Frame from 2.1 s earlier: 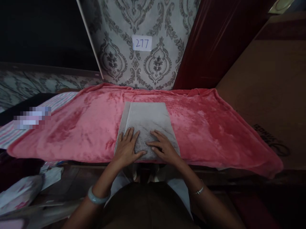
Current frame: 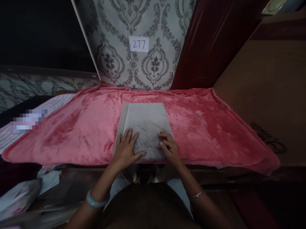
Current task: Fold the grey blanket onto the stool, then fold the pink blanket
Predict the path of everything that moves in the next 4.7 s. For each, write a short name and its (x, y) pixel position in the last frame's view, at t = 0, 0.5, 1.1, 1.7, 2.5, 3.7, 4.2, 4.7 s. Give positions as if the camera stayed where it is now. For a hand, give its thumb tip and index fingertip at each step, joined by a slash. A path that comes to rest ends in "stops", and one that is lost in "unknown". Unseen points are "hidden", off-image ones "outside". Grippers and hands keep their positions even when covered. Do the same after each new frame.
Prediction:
right hand: (160, 142)/(156, 147) (161, 142)/(157, 147) (164, 144)/(160, 147) (164, 143)/(160, 141) (166, 143)/(161, 141) (158, 143)/(154, 141) (155, 142)/(152, 141) (153, 144)/(151, 141)

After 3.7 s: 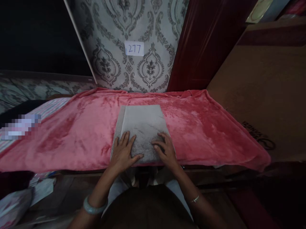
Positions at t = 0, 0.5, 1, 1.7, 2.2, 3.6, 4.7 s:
right hand: (155, 144)/(152, 143) (152, 144)/(149, 143) (150, 146)/(148, 143) (146, 150)/(146, 139) (145, 152)/(145, 142) (144, 152)/(143, 144) (146, 149)/(145, 142)

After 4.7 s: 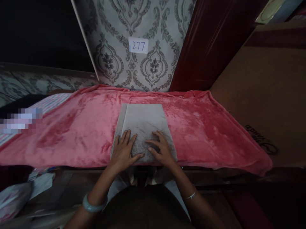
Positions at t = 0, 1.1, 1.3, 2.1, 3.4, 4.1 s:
right hand: (148, 148)/(146, 142) (156, 141)/(158, 130) (148, 144)/(148, 132) (150, 131)/(152, 121) (157, 123)/(158, 116) (171, 137)/(168, 126)

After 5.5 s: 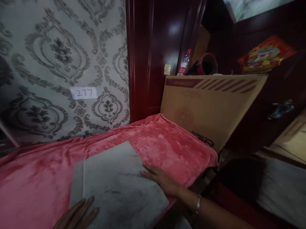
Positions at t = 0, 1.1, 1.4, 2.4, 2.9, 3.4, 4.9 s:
folded grey fluffy blanket: (117, 188) (246, 182) outside outside outside outside outside

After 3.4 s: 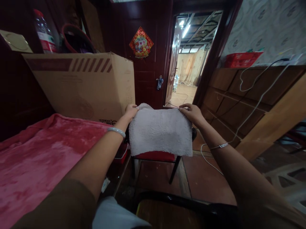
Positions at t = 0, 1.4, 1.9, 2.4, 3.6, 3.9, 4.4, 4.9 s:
left hand: (139, 108)/(138, 106) (148, 132)/(147, 113) (126, 152)/(125, 129) outside unknown
right hand: (178, 110)/(178, 109) (160, 127)/(162, 113) (161, 129)/(162, 115) unknown

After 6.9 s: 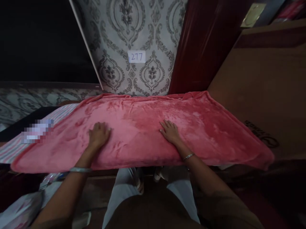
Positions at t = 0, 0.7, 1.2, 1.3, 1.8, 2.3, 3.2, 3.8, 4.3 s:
left hand: (115, 127)/(112, 121) (142, 129)/(141, 122) (141, 128)/(141, 121) (141, 128)/(141, 121) (140, 128)/(139, 121) (140, 129)/(140, 122) (142, 131)/(141, 124) (168, 128)/(167, 121) (117, 125)/(113, 121)
right hand: (160, 129)/(161, 122) (192, 126)/(193, 121) (208, 127)/(209, 122) (192, 124)/(193, 119) (211, 120)/(213, 117) (172, 120)/(170, 115) (175, 120)/(176, 115) (171, 122)/(171, 118) (171, 123)/(171, 118)

